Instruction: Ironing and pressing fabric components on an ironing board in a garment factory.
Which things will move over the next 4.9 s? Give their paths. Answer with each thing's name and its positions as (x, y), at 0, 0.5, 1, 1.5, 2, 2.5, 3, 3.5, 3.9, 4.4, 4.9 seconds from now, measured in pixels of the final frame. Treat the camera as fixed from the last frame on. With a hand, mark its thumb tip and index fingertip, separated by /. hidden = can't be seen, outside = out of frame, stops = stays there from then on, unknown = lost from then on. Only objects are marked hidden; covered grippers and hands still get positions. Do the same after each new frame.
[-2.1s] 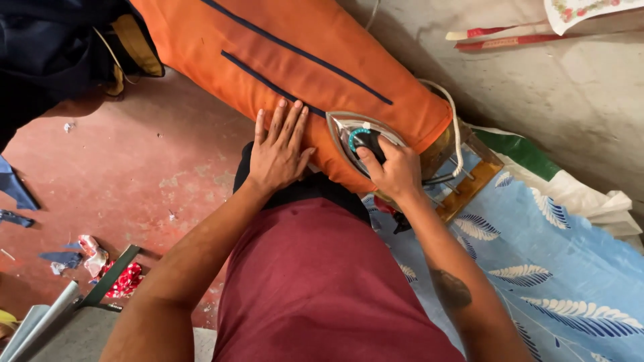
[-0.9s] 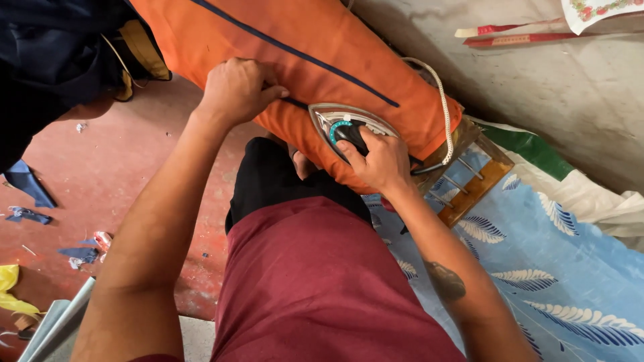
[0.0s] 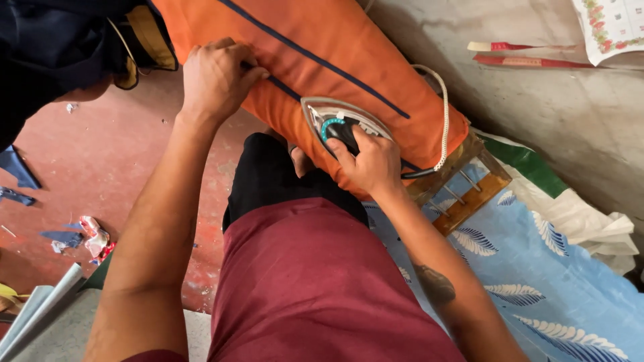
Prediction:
clothes iron with teal dial: (340, 129) (326, 117) (313, 108) (308, 106) (317, 114) (318, 114) (317, 113) (307, 104) (305, 102) (293, 97) (293, 96)
narrow navy fabric strip: (292, 94) (278, 82) (265, 72) (379, 149) (273, 81) (272, 80) (272, 77) (376, 142) (377, 140) (371, 139) (368, 137)
left hand: (265, 71)/(253, 67) (251, 64)/(238, 66) (246, 64)/(240, 63) (257, 67)/(245, 73) (267, 76)/(257, 76) (259, 76)/(251, 71) (259, 71)/(250, 67) (255, 62)/(249, 58) (254, 61)/(241, 61) (245, 57)/(236, 55) (232, 56)/(230, 53)
right hand: (331, 144)/(352, 125) (316, 132)/(340, 123) (300, 120)/(328, 124) (288, 118)/(315, 123) (300, 127)/(324, 119) (302, 129)/(326, 126) (302, 129)/(326, 124) (289, 124)/(313, 113) (286, 121)/(313, 108) (272, 113)/(298, 97) (275, 110)/(300, 88)

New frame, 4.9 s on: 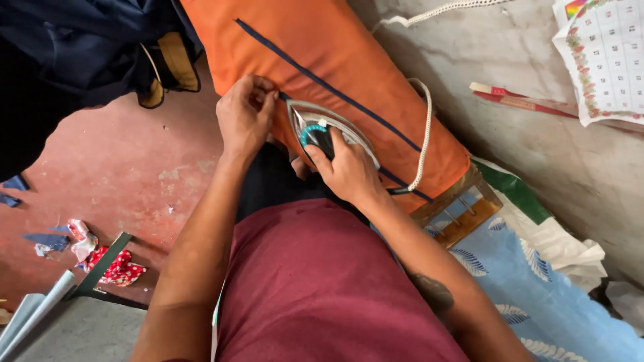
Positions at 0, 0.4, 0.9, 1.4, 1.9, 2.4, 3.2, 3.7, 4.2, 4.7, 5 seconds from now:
clothes iron with teal dial: (324, 136) (320, 131) (400, 191) (353, 153) (353, 150) (449, 236) (438, 205) (439, 205) (439, 205) (439, 205) (432, 207)
narrow navy fabric strip: (390, 176) (392, 178) (351, 147) (312, 116) (312, 118) (365, 162) (352, 195) (354, 188) (302, 112) (310, 117) (305, 114)
left hand: (270, 96)/(269, 94) (282, 91)/(221, 56) (306, 101)/(224, 52) (290, 93)/(225, 50) (275, 92)/(225, 49) (333, 133)/(327, 119) (355, 180)/(355, 172) (347, 153)/(354, 160) (276, 89)/(274, 91) stops
right hand: (309, 150)/(329, 127) (302, 144)/(316, 129) (400, 203)/(410, 186) (341, 165)/(356, 149) (338, 163)/(347, 160) (463, 235)/(453, 246) (445, 200)/(450, 206) (362, 215)/(364, 218) (382, 175)/(376, 181) (451, 212)/(485, 209) (443, 211)/(439, 225)

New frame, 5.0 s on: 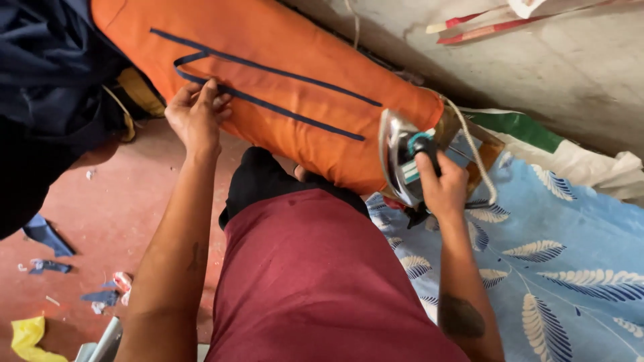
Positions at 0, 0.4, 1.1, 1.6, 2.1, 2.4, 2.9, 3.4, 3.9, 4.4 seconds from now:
clothes iron with teal dial: (408, 156) (343, 141) (271, 108) (269, 105) (352, 140) (381, 160) (430, 197) (398, 182) (315, 133) (261, 104)
narrow navy fabric strip: (252, 100) (248, 99) (212, 82) (214, 81) (250, 96) (246, 94) (245, 100) (287, 121) (261, 105) (200, 75)
left hand: (211, 82)/(211, 85) (198, 78)/(201, 82) (140, 56)/(141, 70) (150, 55)/(147, 64) (149, 56)/(148, 66) (145, 56)/(146, 66) (330, 150)/(321, 126) (330, 159)/(322, 127) (254, 113)/(230, 80) (208, 94)/(191, 60)
right hand: (416, 154)/(418, 171) (338, 150)/(361, 153) (256, 122)/(282, 124) (249, 114)/(273, 117) (347, 148)/(368, 159) (379, 159)/(398, 176) (443, 193)/(444, 217) (393, 191)/(408, 202) (305, 142)/(327, 145) (241, 117)/(272, 121)

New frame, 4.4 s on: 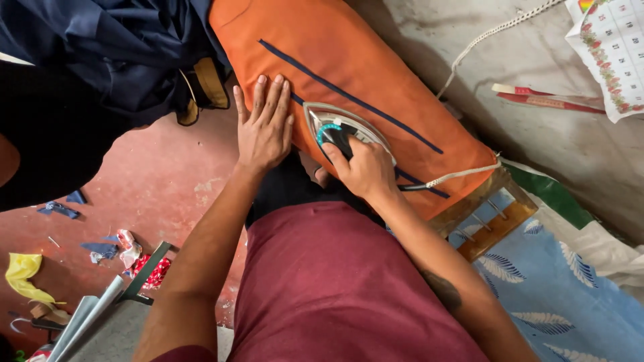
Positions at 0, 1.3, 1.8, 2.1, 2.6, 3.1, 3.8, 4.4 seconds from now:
clothes iron with teal dial: (341, 135) (359, 155) (328, 129) (310, 104) (394, 194) (436, 231) (431, 208) (438, 230)
narrow navy fabric strip: (299, 101) (320, 117) (390, 162) (375, 156) (375, 156) (378, 145) (334, 72) (334, 72)
left hand: (294, 114)/(289, 81) (297, 98)/(284, 89) (280, 84)/(272, 73) (247, 71)/(238, 59) (343, 140)/(345, 138) (354, 120)/(347, 126) (247, 52)/(229, 16) (389, 185)/(409, 157)
right hand: (325, 147)/(347, 153) (343, 166)/(364, 161) (309, 141)/(332, 136) (281, 111)/(307, 103) (388, 192)/(398, 185) (450, 227)/(445, 237) (441, 204)/(439, 206) (443, 229)/(443, 238)

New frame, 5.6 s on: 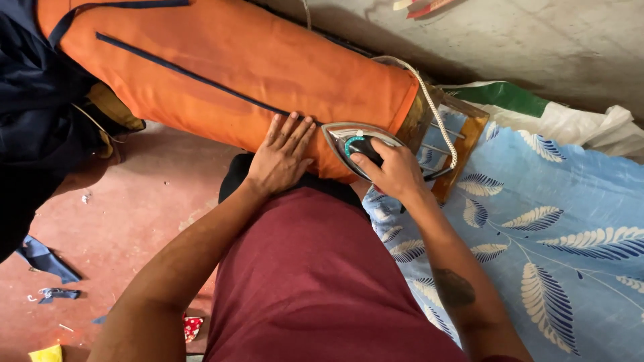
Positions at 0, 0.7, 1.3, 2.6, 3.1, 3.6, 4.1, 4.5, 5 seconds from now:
clothes iron with teal dial: (360, 147) (358, 153) (362, 149) (351, 135) (345, 131) (336, 129) (322, 125) (315, 125) (312, 123)
narrow navy fabric strip: (216, 85) (214, 85) (214, 84) (211, 84) (198, 108) (270, 110) (264, 108) (264, 110) (257, 100)
left hand: (314, 158)/(316, 124) (316, 159)/(317, 125) (321, 153)/(321, 121) (271, 108)/(264, 102) (274, 114)/(257, 112) (257, 108)/(248, 107) (248, 103)/(239, 99) (253, 103)/(227, 106) (246, 95)/(233, 96)
right hand: (355, 157)/(376, 160) (353, 166)/(376, 168) (355, 158)/(378, 165) (345, 143)/(367, 141) (336, 144)/(359, 140) (328, 141)/(350, 137) (313, 134)/(341, 134) (307, 134)/(332, 132) (303, 131)/(329, 130)

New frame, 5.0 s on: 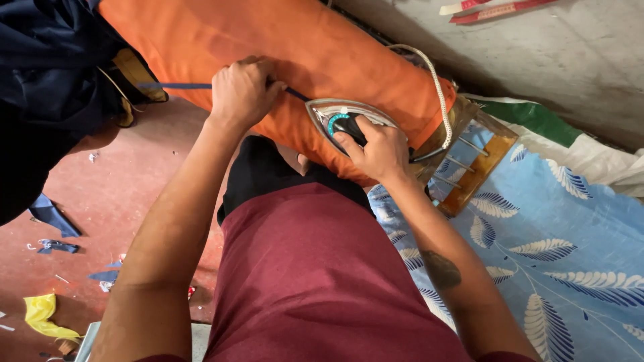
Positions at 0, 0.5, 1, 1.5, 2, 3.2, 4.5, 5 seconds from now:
clothes iron with teal dial: (348, 126) (337, 117) (327, 111) (319, 105) (321, 112) (296, 84) (264, 67) (285, 82)
narrow navy fabric strip: (292, 92) (288, 84) (270, 70) (254, 52) (275, 74) (252, 51) (216, 27) (228, 34)
left hand: (282, 85)/(269, 84) (284, 80)/(260, 70) (251, 58)/(248, 55) (213, 46)/(216, 38) (259, 52)/(253, 54) (241, 42)/(220, 31) (201, 5)/(196, 12) outside/(183, 8)
right hand: (338, 134)/(364, 135) (326, 125)/(349, 126) (314, 118)/(339, 118) (307, 110)/(330, 111) (310, 119)/(329, 117) (283, 95)/(309, 81) (246, 74)/(274, 79) (274, 89)/(294, 87)

